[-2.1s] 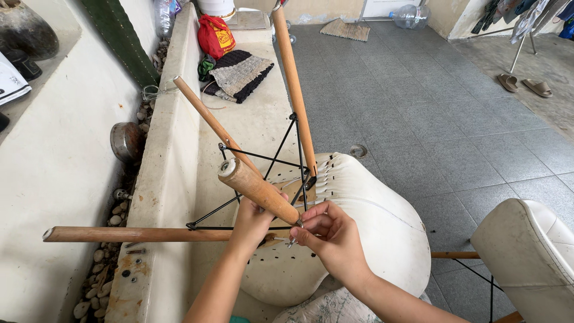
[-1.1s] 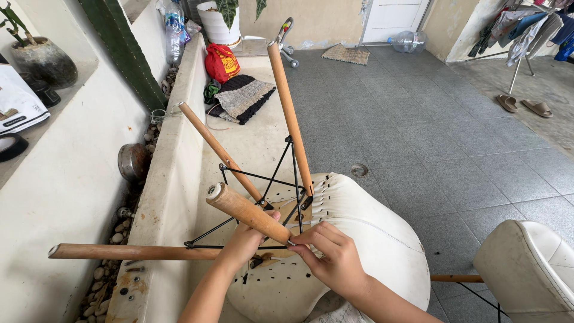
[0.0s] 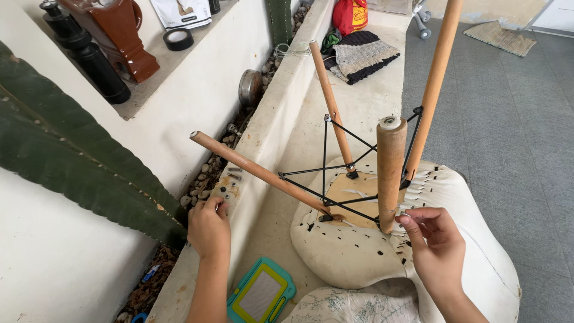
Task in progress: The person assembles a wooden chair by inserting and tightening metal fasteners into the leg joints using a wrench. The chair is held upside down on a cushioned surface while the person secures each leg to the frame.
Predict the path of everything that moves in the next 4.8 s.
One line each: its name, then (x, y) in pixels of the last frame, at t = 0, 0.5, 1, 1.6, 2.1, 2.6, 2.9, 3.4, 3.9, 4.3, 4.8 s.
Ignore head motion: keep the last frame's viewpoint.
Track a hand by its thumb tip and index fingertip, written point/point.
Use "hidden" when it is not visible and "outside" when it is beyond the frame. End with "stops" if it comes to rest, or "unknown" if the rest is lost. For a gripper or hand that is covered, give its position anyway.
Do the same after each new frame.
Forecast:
white padded chair with wooden legs: (381, 211) (381, 211) (398, 215) (396, 216) (394, 216) (393, 218) (391, 220) (388, 214) stops
silver hex key: hidden hidden (408, 231) (403, 235) (398, 238) (412, 257) (418, 258) (390, 262) hidden hidden hidden
small metal nut: (224, 201) hidden hidden hidden hidden hidden hidden (364, 241) hidden hidden hidden
left hand: (223, 205)/(221, 202) (280, 192)/(270, 191) (384, 212)/(371, 198) (394, 214)/(373, 196) (392, 216)/(375, 200) (382, 211)/(384, 192) (373, 203)/(383, 196) (357, 237)/(357, 235) (221, 213)/(225, 208) (214, 224)/(216, 213) (216, 225)/(217, 210)
right hand: (404, 221)/(409, 215) (410, 221)/(410, 217) (386, 225)/(393, 211) (381, 220)/(393, 212) (387, 225)/(398, 225) (394, 240)/(402, 233) (398, 242)/(403, 235) (367, 253)/(372, 245) (313, 243)/(313, 228) (325, 243)/(322, 231) (359, 249)/(356, 245)

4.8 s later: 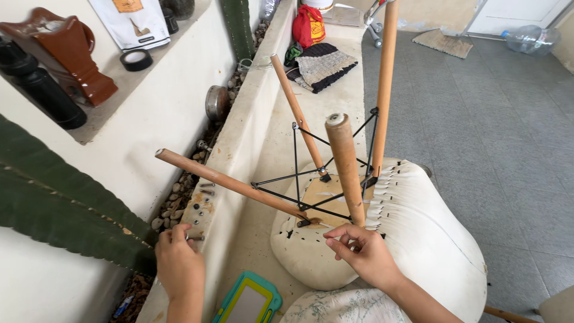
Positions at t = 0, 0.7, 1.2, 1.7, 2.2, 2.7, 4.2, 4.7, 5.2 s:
white padded chair with wooden legs: (356, 208) (356, 208) (356, 208) (356, 208) (356, 208) (356, 208) (372, 181) (375, 186) (376, 181)
small flat silver wrench: (196, 239) (196, 239) (196, 239) (186, 243) (247, 241) (301, 215) hidden (383, 61) hidden
left hand: (188, 246)/(187, 230) (187, 248)/(187, 237) (190, 245)/(183, 231) (191, 244)/(179, 235) (255, 233)/(248, 242) (322, 213)/(316, 207) (338, 51)/(335, 57) (377, 54)/(372, 58) (385, 64)/(382, 69)
right hand: (330, 244)/(328, 240) (338, 242)/(335, 238) (342, 240)/(339, 237) (345, 240)/(342, 237) (343, 239)/(340, 238) (367, 218)/(360, 234) (452, 124)/(445, 135) (424, 173)/(427, 177) (396, 186)/(405, 181)

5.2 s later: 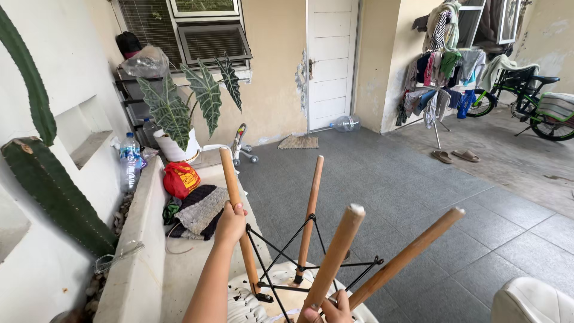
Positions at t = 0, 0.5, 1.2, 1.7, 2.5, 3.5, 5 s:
white padded chair with wooden legs: (291, 301) outside outside outside outside outside outside
silver hex key: hidden (357, 322) outside outside outside outside outside
left hand: (239, 203)/(240, 206) (257, 232)/(258, 234) (330, 313)/(336, 308) outside/(343, 313) outside outside outside
right hand: (303, 305)/(308, 293) outside outside outside outside outside (348, 309)/(349, 277)

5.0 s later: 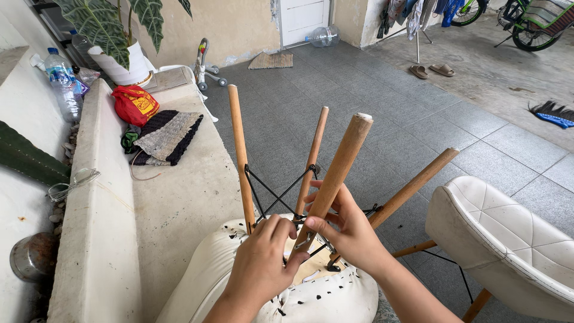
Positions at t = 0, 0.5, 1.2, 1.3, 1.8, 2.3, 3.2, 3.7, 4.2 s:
small flat silver wrench: hidden (323, 277) (303, 201) (307, 194) (306, 192) (305, 193) (302, 195) hidden hidden
left hand: (306, 250)/(291, 236) (304, 246)/(318, 258) (305, 247)/(295, 247) (305, 246)/(298, 245) (308, 243)/(298, 255) (308, 233)/(328, 255) (336, 245)/(310, 240) (332, 245)/(304, 243) (324, 235)/(304, 244)
right hand: (311, 219)/(315, 190) (319, 283)/(318, 266) (312, 217)/(317, 223) (313, 218)/(319, 224) (315, 217)/(319, 222) (312, 211)/(309, 216) stops

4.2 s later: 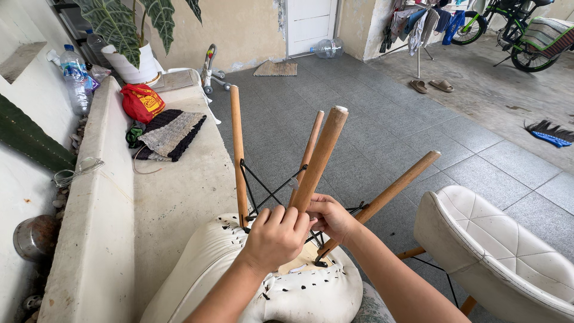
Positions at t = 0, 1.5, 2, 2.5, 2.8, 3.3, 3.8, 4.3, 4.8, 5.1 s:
silver hex key: hidden (295, 225) (295, 224) (306, 232) (308, 229) (301, 228) (294, 226) (288, 224) (294, 225) (297, 225)
left hand: (312, 220)/(293, 227) (301, 225)/(286, 229) (296, 228)/(290, 239) (293, 223)/(320, 229) (295, 222)/(324, 227) (318, 230)/(298, 222) (304, 211)/(291, 220) (278, 219)/(294, 233) (295, 226)/(284, 233) (302, 229)/(305, 247)
right hand: (301, 204)/(298, 205) (306, 205)/(316, 208) (304, 207)/(307, 210) (304, 205)/(303, 207) (303, 209)/(298, 206) (305, 208)/(300, 207) (302, 207)/(301, 209) (304, 204)/(312, 208) stops

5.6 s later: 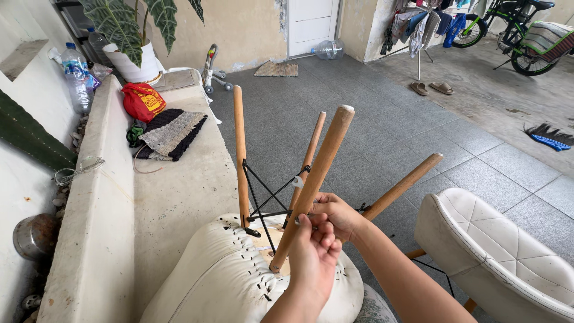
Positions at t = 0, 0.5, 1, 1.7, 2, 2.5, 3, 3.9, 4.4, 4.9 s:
silver hex key: (300, 222) (308, 230) (302, 229) (296, 228) (296, 229) (306, 226) (300, 228) (296, 227) stops
left hand: (302, 215)/(321, 218) (320, 241)/(291, 226) (306, 212)/(297, 227) (288, 223)/(280, 226) (298, 231)/(285, 241) (298, 222)/(323, 232) (317, 250)/(297, 246) (294, 217)/(296, 240) (284, 219)/(302, 239) (281, 220)/(298, 233)
right hand: (304, 205)/(301, 207) (307, 207)/(308, 209) (307, 206)/(308, 211) (307, 206)/(310, 211) (307, 206)/(310, 211) (308, 206)/(304, 206) (308, 209)/(307, 210) stops

